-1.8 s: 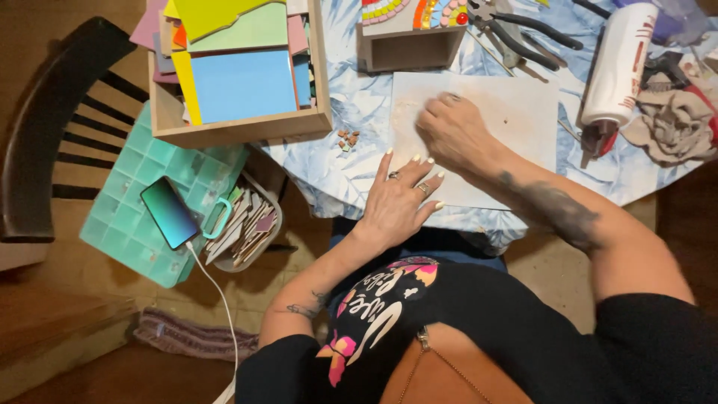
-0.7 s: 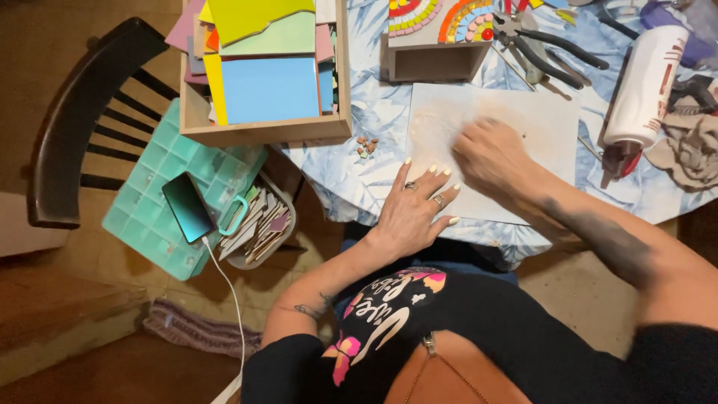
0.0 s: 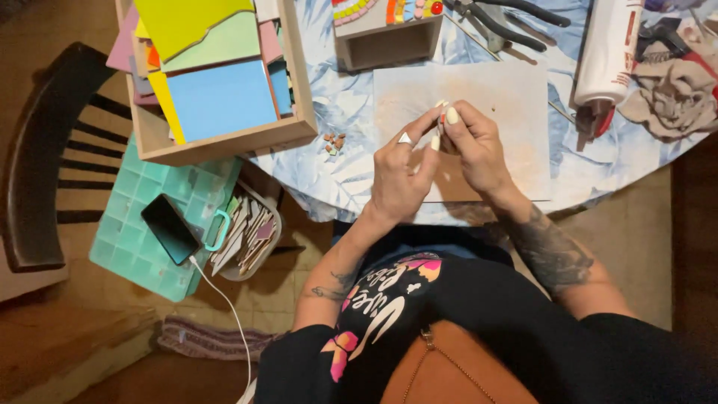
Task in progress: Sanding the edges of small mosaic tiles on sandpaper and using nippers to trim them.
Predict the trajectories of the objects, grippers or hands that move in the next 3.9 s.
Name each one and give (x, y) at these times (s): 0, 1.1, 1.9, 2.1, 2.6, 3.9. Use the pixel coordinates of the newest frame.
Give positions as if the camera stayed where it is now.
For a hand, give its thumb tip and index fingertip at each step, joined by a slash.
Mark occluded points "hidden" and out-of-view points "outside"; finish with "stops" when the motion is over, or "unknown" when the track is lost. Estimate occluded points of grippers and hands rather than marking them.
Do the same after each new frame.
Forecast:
small orange mosaic tile: (442, 117) hidden (445, 44) (444, 46) (445, 47) outside
left hand: (433, 146)/(439, 111) (428, 142)/(436, 115) (431, 50)/(448, 48) (432, 45)/(449, 44) (432, 53)/(451, 51) (442, 79)/(451, 75)
right hand: (448, 116)/(444, 139) (434, 122)/(439, 143) (442, 38)/(447, 28) (440, 47)/(449, 22) (446, 40)/(457, 32) outside

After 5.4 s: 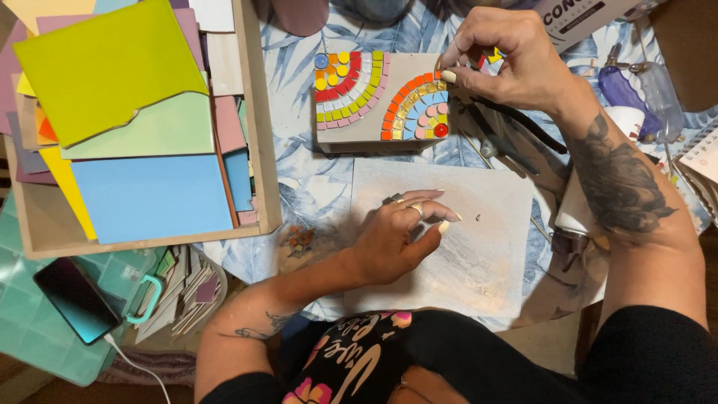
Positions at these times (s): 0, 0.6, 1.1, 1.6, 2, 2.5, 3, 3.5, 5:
small orange mosaic tile: (439, 75) (438, 74) (441, 73) (440, 76) (441, 76) (441, 75) (441, 75) hidden (450, 281)
left hand: (440, 229)/(452, 219) (440, 228)/(452, 220) (440, 227)/(452, 222) (439, 230)/(451, 224) (438, 231)/(450, 227) (438, 233)/(450, 229) (440, 231)/(452, 227) (438, 236)/(454, 229) (450, 313)/(455, 302)
right hand: (445, 70)/(455, 65) (446, 68)/(452, 64) (449, 62)/(446, 61) (452, 70)/(444, 67) (453, 71)/(444, 68) (448, 65)/(443, 65) (453, 62)/(445, 62) (523, 73)/(519, 68) (457, 292)/(455, 280)

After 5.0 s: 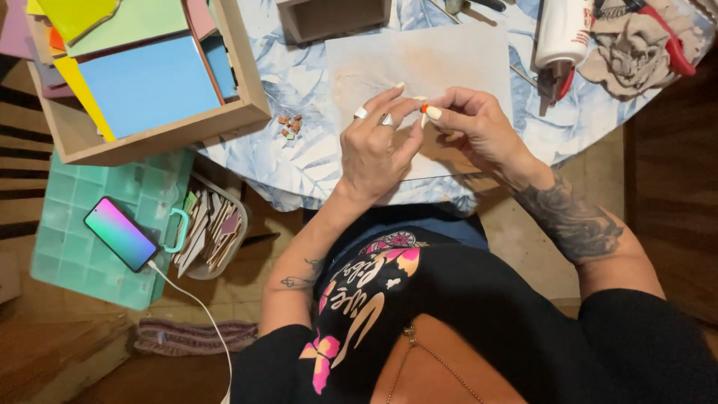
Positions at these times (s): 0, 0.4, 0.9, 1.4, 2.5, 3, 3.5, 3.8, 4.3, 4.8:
small orange mosaic tile: (424, 109) (419, 113) hidden hidden (434, 125) (412, 133) (389, 142) (383, 146) hidden hidden
left hand: (420, 120)/(421, 105) (414, 124)/(418, 109) (425, 183)/(419, 148) (423, 196)/(419, 149) (424, 146)/(423, 123) (415, 127)/(419, 122) (385, 152)/(386, 143) (381, 155)/(378, 144) (399, 184)/(393, 156) (400, 202)/(395, 163)
right hand: (430, 114)/(430, 110) (423, 103)/(423, 132) (456, 131)/(464, 134) (447, 147)/(464, 147) unknown

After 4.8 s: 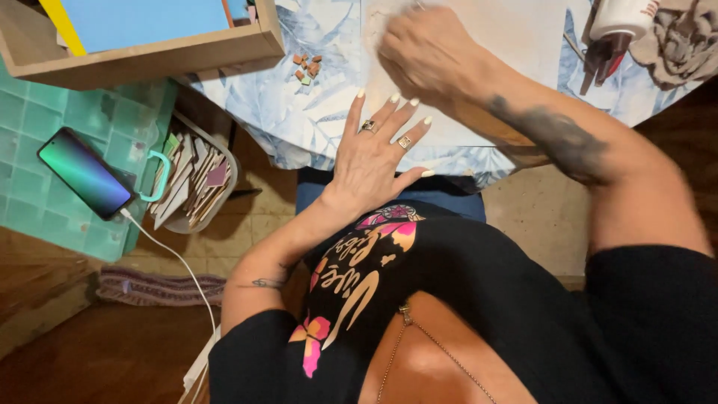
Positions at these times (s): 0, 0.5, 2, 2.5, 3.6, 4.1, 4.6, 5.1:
left hand: (424, 169)/(425, 125) (422, 176)/(424, 125) (435, 126)/(439, 111) (437, 157)/(436, 124) (425, 184)/(426, 132) (433, 135)/(435, 104) (431, 124)/(435, 107) (427, 128)/(432, 112)
right hand: (386, 55)/(406, 63) (454, 108)/(470, 120) (451, 110)/(443, 138) (470, 120)/(481, 128) (402, 65)/(421, 69) (457, 104)/(450, 129) (447, 107)/(450, 144) (439, 111)/(448, 148)

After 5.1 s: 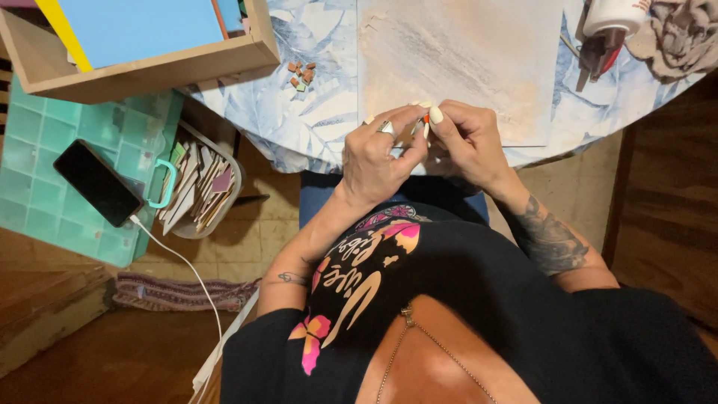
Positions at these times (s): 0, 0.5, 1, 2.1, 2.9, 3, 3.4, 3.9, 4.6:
small orange mosaic tile: (426, 119) (426, 122) hidden hidden hidden hidden (427, 111) (424, 114) (486, 56)
left hand: (419, 127)/(423, 111) (418, 131)/(425, 116) (429, 172)/(426, 132) (427, 180)/(424, 129) (439, 154)/(436, 114) (434, 139)/(438, 103) (416, 127)/(423, 97) (413, 129)/(421, 102) (471, 54)/(491, 53)
right hand: (431, 110)/(441, 147) (432, 112)/(430, 139) (465, 111)/(478, 122) (460, 109)/(477, 117) (468, 121)/(473, 126) (446, 113)/(446, 127) (436, 103)/(427, 122) (433, 106)/(431, 129) (487, 48)/(501, 45)

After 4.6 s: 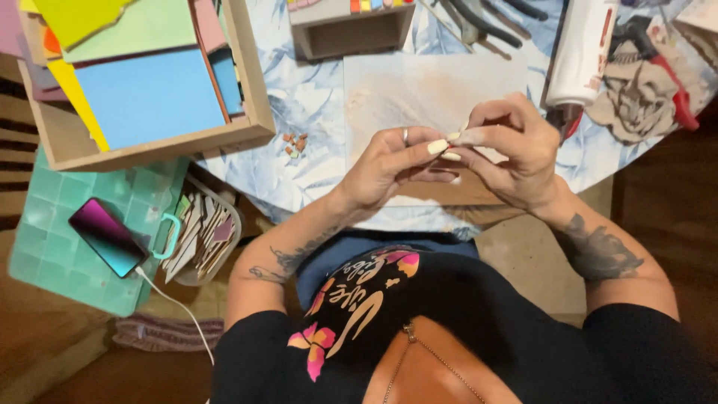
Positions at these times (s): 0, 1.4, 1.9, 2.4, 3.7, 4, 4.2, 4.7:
small orange mosaic tile: (450, 145) outside outside outside outside hidden hidden hidden
left hand: (437, 144)/(456, 140) (426, 93)/(430, 69) (420, 95)/(425, 77) (419, 97)/(424, 79) (416, 92)/(423, 79) (423, 100)/(427, 79) (421, 104)/(416, 64) (377, 157)/(375, 128)
right hand: (449, 141)/(461, 138) outside outside outside outside outside (524, 46)/(524, 37) (546, 132)/(552, 114)

